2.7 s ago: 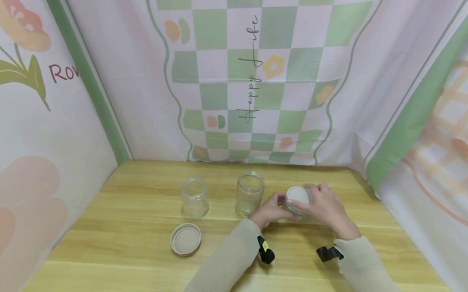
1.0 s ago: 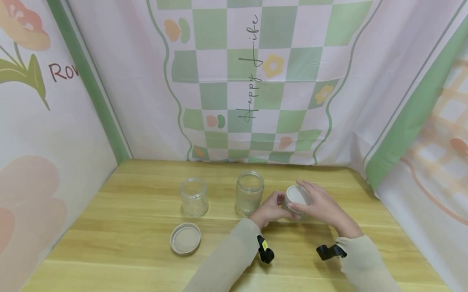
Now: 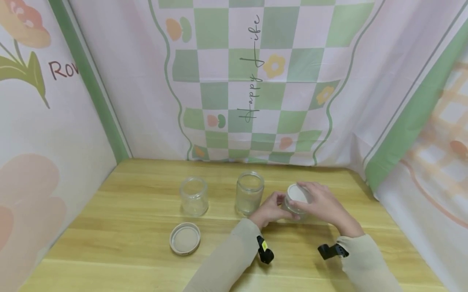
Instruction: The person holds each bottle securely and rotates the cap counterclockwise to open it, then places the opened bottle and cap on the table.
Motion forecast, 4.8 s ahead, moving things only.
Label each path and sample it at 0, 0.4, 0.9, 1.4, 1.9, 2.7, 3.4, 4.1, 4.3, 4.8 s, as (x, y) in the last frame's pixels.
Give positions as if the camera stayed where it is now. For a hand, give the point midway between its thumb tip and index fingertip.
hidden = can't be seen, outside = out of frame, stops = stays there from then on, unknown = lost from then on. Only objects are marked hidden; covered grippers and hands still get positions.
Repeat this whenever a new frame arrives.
off-white round jar lid: (299, 194) (302, 193) (310, 200) (312, 212) (307, 229) (302, 242) stops
left hand: (303, 206) (303, 206) (303, 206) (303, 206) (303, 207) (303, 206) (303, 207) (300, 206) (299, 209) (294, 220)
right hand: (303, 192) (307, 190) (316, 197) (318, 208) (318, 225) (310, 242) (309, 243) (314, 228) (316, 225) (316, 222)

